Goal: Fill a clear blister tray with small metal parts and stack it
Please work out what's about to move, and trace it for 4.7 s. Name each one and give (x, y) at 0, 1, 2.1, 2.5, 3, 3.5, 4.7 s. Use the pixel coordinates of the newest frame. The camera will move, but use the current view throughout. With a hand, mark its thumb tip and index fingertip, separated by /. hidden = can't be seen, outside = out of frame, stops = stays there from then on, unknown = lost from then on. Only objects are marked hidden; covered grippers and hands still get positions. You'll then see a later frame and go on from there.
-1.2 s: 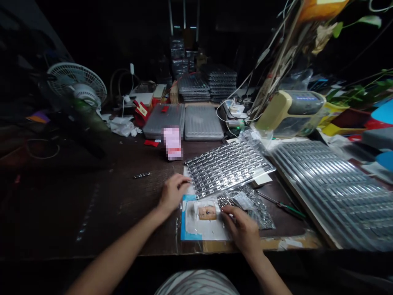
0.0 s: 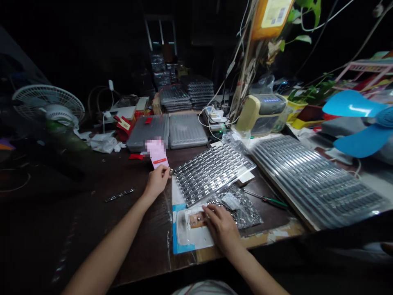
small metal clasp part: (171, 170) (197, 218) (191, 213) (196, 218) (194, 212) (192, 206) (130, 192)
left hand: (169, 170)/(171, 170) (197, 220)/(200, 217) (190, 212)/(193, 208) (196, 210)/(199, 207) (205, 221)/(207, 217) (189, 204)/(192, 202) (171, 172)/(173, 171)
right hand: (209, 217)/(203, 210) (216, 211)/(215, 209) (197, 219)/(194, 216) (217, 213)/(213, 207) (222, 212)/(220, 211) (223, 212)/(221, 211) (219, 215)/(214, 209)

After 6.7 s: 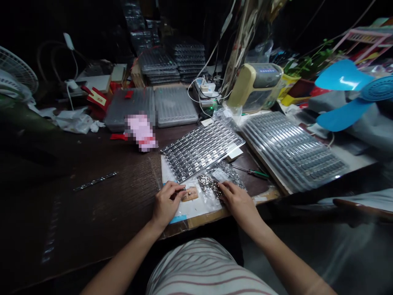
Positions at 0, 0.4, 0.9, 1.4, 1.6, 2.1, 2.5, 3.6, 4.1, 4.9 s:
small metal clasp part: (185, 189) (188, 190) (188, 189) (188, 187) (136, 163) (138, 163) (115, 173) stops
small metal clasp part: hidden hidden hidden hidden hidden hidden (166, 150) (186, 193) (190, 194) (183, 188)
left hand: (184, 190)/(185, 188) (189, 189)/(191, 187) (196, 194)/(198, 191) (184, 184)/(187, 182) (139, 164)/(140, 164) (135, 164)/(138, 162) (166, 149)/(166, 149) (183, 195)/(187, 192) (189, 194)/(192, 191) (181, 190)/(185, 186)
right hand: (221, 191)/(215, 183) (214, 185)/(212, 184) (218, 186)/(215, 185) (199, 191)/(197, 190) (188, 193)/(188, 194) (206, 189)/(202, 182) (227, 207)/(226, 204) (206, 189)/(200, 187) (205, 189)/(200, 187) (189, 193)/(186, 191)

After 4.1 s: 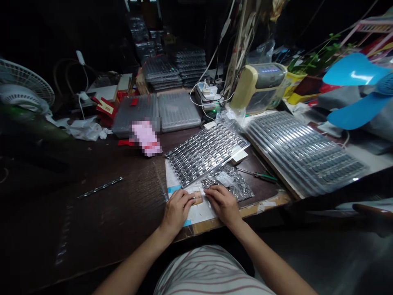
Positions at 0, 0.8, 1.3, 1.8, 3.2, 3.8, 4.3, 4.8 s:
small metal clasp part: (193, 199) (187, 193) (192, 190) hidden (121, 179) stops
small metal clasp part: hidden hidden hidden hidden (165, 153) (169, 181) (192, 198) (193, 200)
left hand: (193, 199)/(196, 196) (185, 195)/(188, 191) (192, 191)/(195, 187) (200, 199)/(202, 195) (167, 153)/(168, 154) (169, 182)/(172, 178) (191, 199)/(193, 196) (194, 199)/(195, 197)
right hand: (209, 194)/(204, 192) (193, 198)/(190, 196) (211, 192)/(209, 190) (216, 190)/(210, 186) (194, 198)/(189, 196) (209, 189)/(208, 190) stops

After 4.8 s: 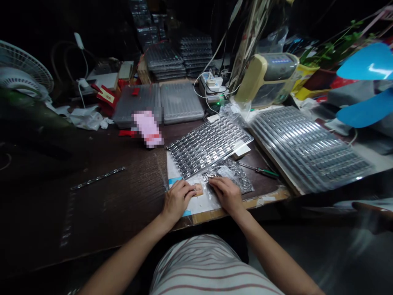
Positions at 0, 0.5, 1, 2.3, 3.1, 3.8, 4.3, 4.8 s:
small metal clasp part: (195, 192) (189, 187) (191, 181) hidden (128, 165) (133, 164) stops
small metal clasp part: hidden hidden hidden hidden hidden (166, 146) (193, 188) (196, 190)
left hand: (195, 191)/(196, 189) (187, 186)/(190, 183) (191, 183)/(193, 181) (202, 192)/(204, 191) (129, 163)/(131, 162) (167, 149)/(168, 147) (191, 189)/(193, 188) (195, 190)/(196, 188)
right hand: (212, 184)/(208, 181) (192, 190)/(191, 187) (209, 184)/(207, 185) (211, 185)/(207, 184) (192, 190)/(190, 189) (213, 184)/(212, 184) stops

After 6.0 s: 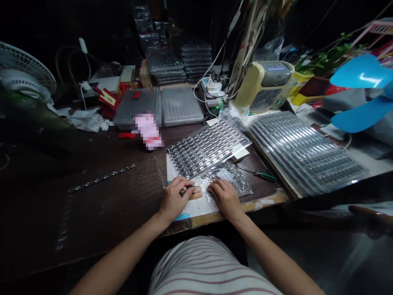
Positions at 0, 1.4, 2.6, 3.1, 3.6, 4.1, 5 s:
small metal clasp part: (193, 189) (141, 161) (137, 164) stops
small metal clasp part: hidden hidden (179, 182) (194, 192) (194, 191) (187, 187) (196, 187)
left hand: (193, 188)/(195, 185) (141, 160)/(141, 160) (179, 184)/(181, 181) (194, 193)/(195, 190) (192, 191)/(194, 191) (186, 188)/(188, 186) (194, 187)/(197, 186)
right hand: (209, 188)/(208, 188) (192, 192)/(191, 193) (211, 186)/(211, 187) (213, 189)/(207, 186) (203, 189)/(202, 189) (204, 186)/(200, 179) (212, 190)/(209, 188)

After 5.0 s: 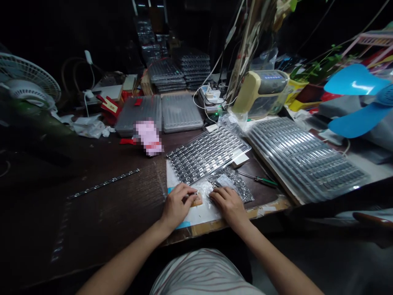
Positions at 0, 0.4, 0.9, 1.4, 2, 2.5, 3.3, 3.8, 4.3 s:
small metal clasp part: (196, 194) (194, 193) (191, 191) (142, 168) stops
small metal clasp part: hidden hidden hidden hidden (165, 153) (189, 197) (194, 198) (186, 194) (195, 195)
left hand: (194, 194)/(197, 193) (201, 201)/(203, 198) (188, 188)/(191, 186) (144, 165)/(145, 165) (164, 154)/(164, 154) (188, 198)/(190, 195) (193, 200)/(196, 198) (185, 195)/(187, 192) (194, 196)/(197, 193)
right hand: (213, 197)/(210, 195) (216, 196)/(213, 195) (216, 196)/(208, 191) (193, 199)/(192, 199) (201, 199)/(198, 191) (213, 193)/(211, 193) (208, 196)/(206, 195) (198, 197)/(195, 191) (211, 197)/(209, 196)

